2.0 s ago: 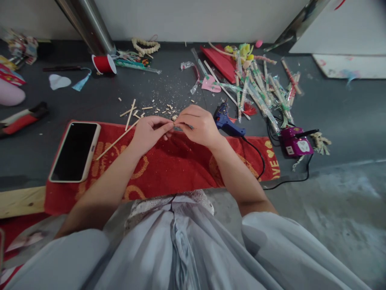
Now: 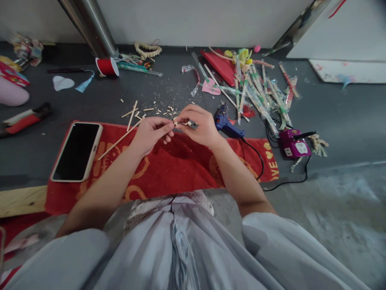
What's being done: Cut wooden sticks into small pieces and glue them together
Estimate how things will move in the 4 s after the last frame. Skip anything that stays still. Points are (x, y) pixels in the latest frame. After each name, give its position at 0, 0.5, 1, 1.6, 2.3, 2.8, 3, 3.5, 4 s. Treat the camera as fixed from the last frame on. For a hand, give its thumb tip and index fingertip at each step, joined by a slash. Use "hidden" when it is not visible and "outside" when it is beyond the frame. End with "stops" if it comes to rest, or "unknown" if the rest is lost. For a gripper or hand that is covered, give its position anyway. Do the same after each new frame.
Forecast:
blue hot glue gun: (223, 122) (223, 122) (223, 122) (223, 122) (221, 121) (234, 102) (225, 94) (204, 113) (205, 115)
small wooden stick piece: (175, 123) (175, 124) (175, 125) (173, 121) (173, 121) (172, 120) (169, 118) stops
left hand: (178, 124)/(174, 127) (177, 124)/(175, 128) (178, 126)/(174, 128) (175, 123)/(170, 125) (174, 124)/(172, 124) (172, 121)/(169, 121) (169, 120)/(167, 120) (165, 115)/(164, 117) (168, 116)/(164, 119)
right hand: (175, 125)/(175, 124) (175, 125)/(175, 125) (177, 124)/(175, 126) (181, 122)/(180, 118) (224, 129)/(229, 121) (230, 110)/(225, 110) (228, 100)/(209, 106) (209, 117)/(199, 131) (208, 121)/(202, 137)

